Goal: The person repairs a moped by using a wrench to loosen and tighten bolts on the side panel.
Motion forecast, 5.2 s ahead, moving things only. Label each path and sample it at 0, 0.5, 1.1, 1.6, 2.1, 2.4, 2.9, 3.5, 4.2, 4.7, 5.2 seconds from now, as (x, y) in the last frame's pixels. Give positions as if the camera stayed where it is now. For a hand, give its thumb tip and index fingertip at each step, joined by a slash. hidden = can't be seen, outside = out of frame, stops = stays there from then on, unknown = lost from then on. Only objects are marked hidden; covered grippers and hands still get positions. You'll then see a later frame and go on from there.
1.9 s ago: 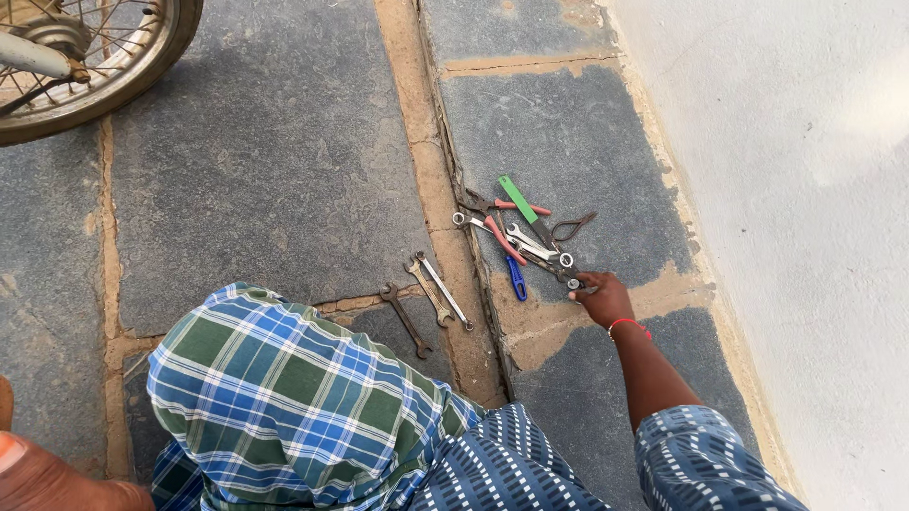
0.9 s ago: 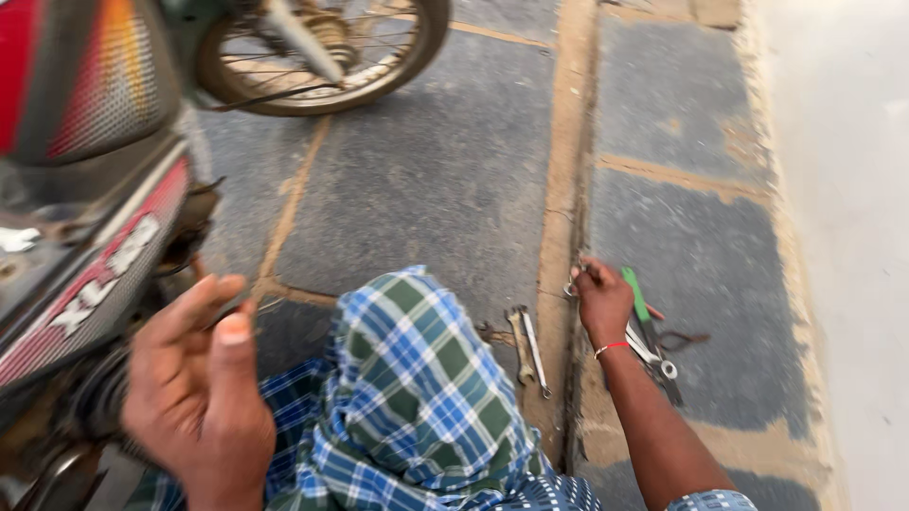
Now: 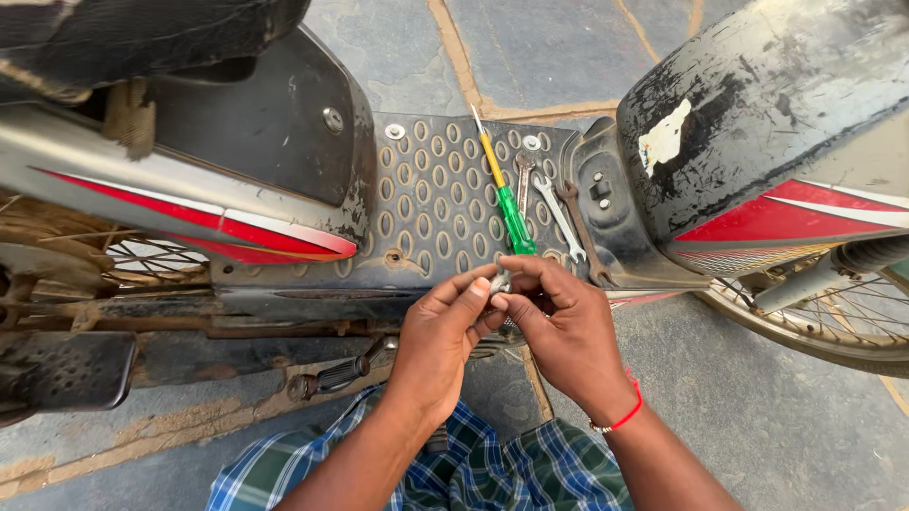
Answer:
silver bolt with washer: (501, 281) (443, 273) (394, 306) (433, 271) (434, 263) (434, 264) (431, 263) (442, 268) (507, 197) (497, 203) (494, 198)
silver bolt with washer: hidden (420, 317) (394, 279) (443, 297) hidden hidden hidden (426, 305) (426, 295) (421, 311) hidden
left hand: (478, 283)/(498, 268) (383, 271)/(439, 262) (319, 268)/(402, 246) (412, 276)/(429, 259) (417, 272)/(426, 272) (416, 273)/(428, 272) (410, 271)/(426, 269) (400, 266)/(443, 259) (415, 290)/(426, 248) (419, 298)/(438, 275) (405, 272)/(391, 243)
right hand: (501, 300)/(499, 265) (451, 279)/(449, 267) (411, 320)/(387, 294) (449, 253)/(432, 248) (446, 258)/(427, 256) (444, 258)/(427, 260) (444, 263)/(425, 247) (448, 273)/(435, 263) (512, 204)/(505, 180) (505, 203)/(494, 191) (503, 198)/(494, 196)

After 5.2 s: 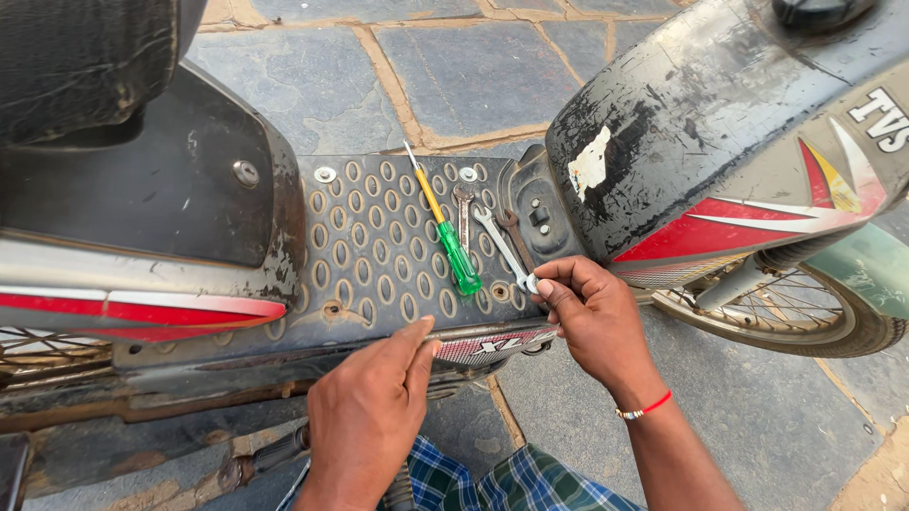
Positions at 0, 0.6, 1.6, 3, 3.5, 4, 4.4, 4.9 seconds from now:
silver bolt with washer: (534, 284) (505, 288) stops
silver bolt with washer: hidden hidden hidden (435, 349) (458, 340) (477, 338) (471, 339) (459, 334)
left hand: (432, 349)/(424, 315) (450, 358)/(439, 319) (459, 366)/(448, 324) (412, 342)/(435, 293) (450, 352)/(462, 312) (465, 358)/(470, 325) (471, 359)/(466, 318) (443, 339)/(459, 319)
right hand: (543, 286)/(535, 281) (508, 286)/(511, 284) (512, 288)/(502, 272) (445, 371)/(433, 334) (473, 350)/(464, 339) (494, 330)/(475, 329) (486, 335)/(468, 326) (480, 342)/(468, 332)

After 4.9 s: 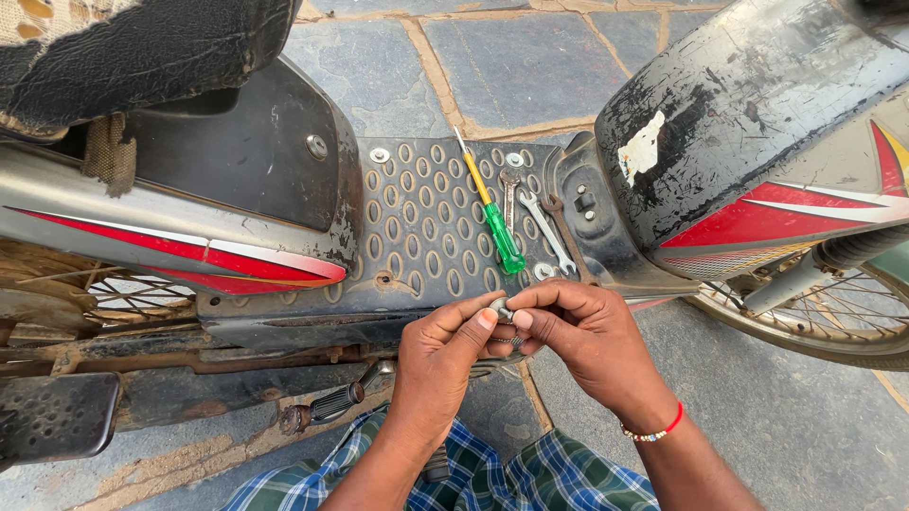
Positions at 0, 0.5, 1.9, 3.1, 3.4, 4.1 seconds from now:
silver bolt with washer: (503, 309) (512, 306) (498, 305) (376, 246) (374, 253) (373, 261)
left hand: (488, 313)/(503, 295) (498, 321)/(508, 294) (495, 319)/(489, 307) (496, 329)/(497, 326) (464, 335)/(462, 333) (369, 285)/(366, 274)
right hand: (524, 318)/(511, 308) (522, 309)/(516, 289) (523, 306)/(499, 293) (387, 259)/(375, 246) (385, 267)/(376, 254) (382, 276)/(381, 263)

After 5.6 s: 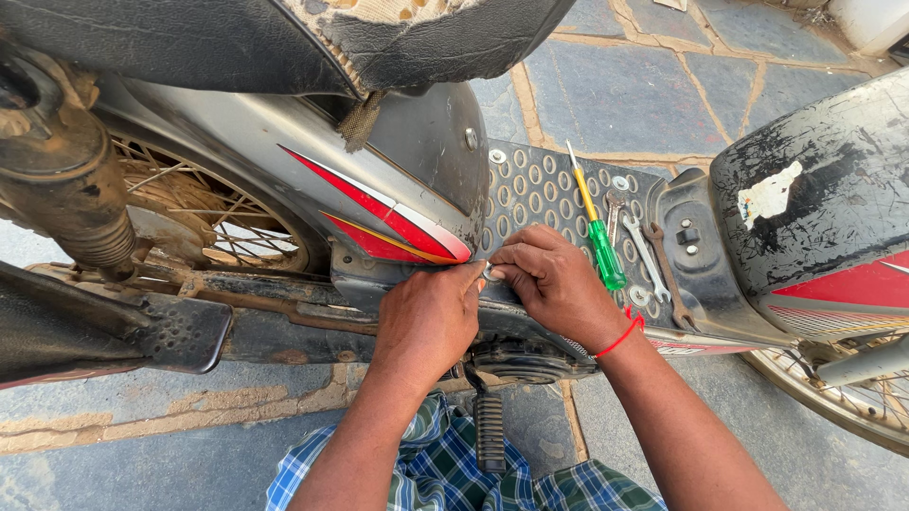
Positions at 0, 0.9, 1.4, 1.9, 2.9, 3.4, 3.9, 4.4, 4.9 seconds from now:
left hand: (480, 285)/(479, 268) (396, 252)/(406, 258) (367, 275)/(347, 241) (349, 263)/(331, 243) (346, 256)/(322, 250) (352, 259)/(335, 246) stops

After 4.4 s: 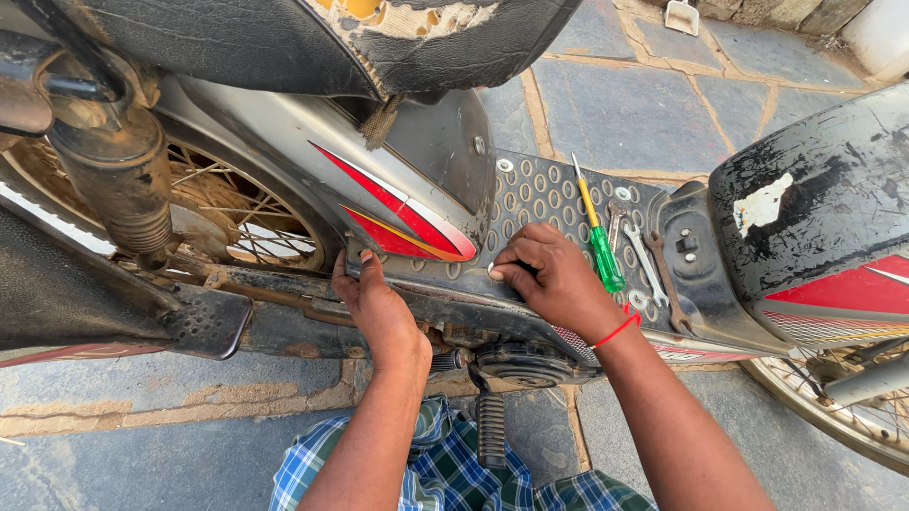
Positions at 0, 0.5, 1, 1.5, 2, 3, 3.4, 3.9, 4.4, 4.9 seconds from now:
silver bolt with washer: (494, 270) (497, 271) (493, 270) (494, 266) (495, 270) (492, 266) (492, 266) (500, 263) (515, 254) (518, 251)
left hand: (367, 257)/(349, 245) (368, 259)/(350, 244) (368, 259)/(350, 246) (391, 264)/(346, 246) (392, 267)/(347, 247) (394, 268)/(349, 246) (395, 267)/(330, 258) (377, 265)/(283, 247) (328, 251)/(333, 242) (319, 265)/(325, 253)
right hand: (495, 275)/(500, 266) (507, 276)/(499, 265) (493, 276)/(509, 267) (495, 271)/(496, 256) (498, 271)/(503, 266) (505, 259)/(501, 254) (515, 248)/(510, 244) (510, 271)/(503, 254) (525, 258)/(516, 247) (526, 253)/(524, 250)

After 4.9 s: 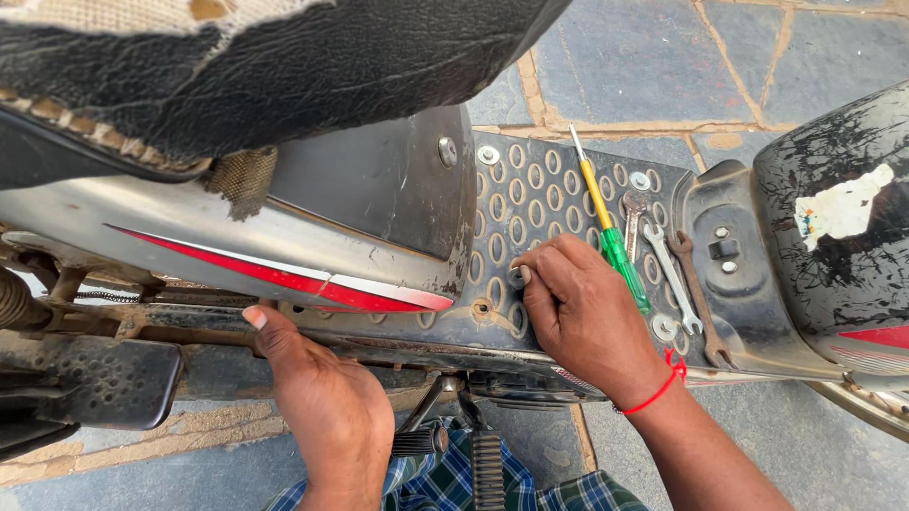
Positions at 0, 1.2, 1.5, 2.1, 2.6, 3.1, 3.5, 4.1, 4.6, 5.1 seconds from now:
silver bolt with washer: (517, 277) (520, 275) (519, 276) (518, 277) (546, 284) (540, 356) (523, 344) (525, 353) (531, 345) (516, 344)
left hand: (252, 321)/(270, 285) (265, 313)/(287, 286) (262, 311)/(283, 277) (270, 298)/(266, 306) (241, 330)/(209, 339) (523, 363)/(530, 329) (503, 340)/(512, 320) (505, 344)/(515, 335) (512, 353)/(523, 335) (503, 343)/(516, 319)
right hand: (526, 276)/(523, 271) (529, 271)/(525, 267) (529, 271)/(525, 268) (526, 272)/(523, 268) (556, 278)/(546, 272) (552, 340)/(535, 334) (551, 355)/(527, 339) (549, 354)/(536, 334) (552, 344)/(543, 328) (520, 366)/(518, 335)

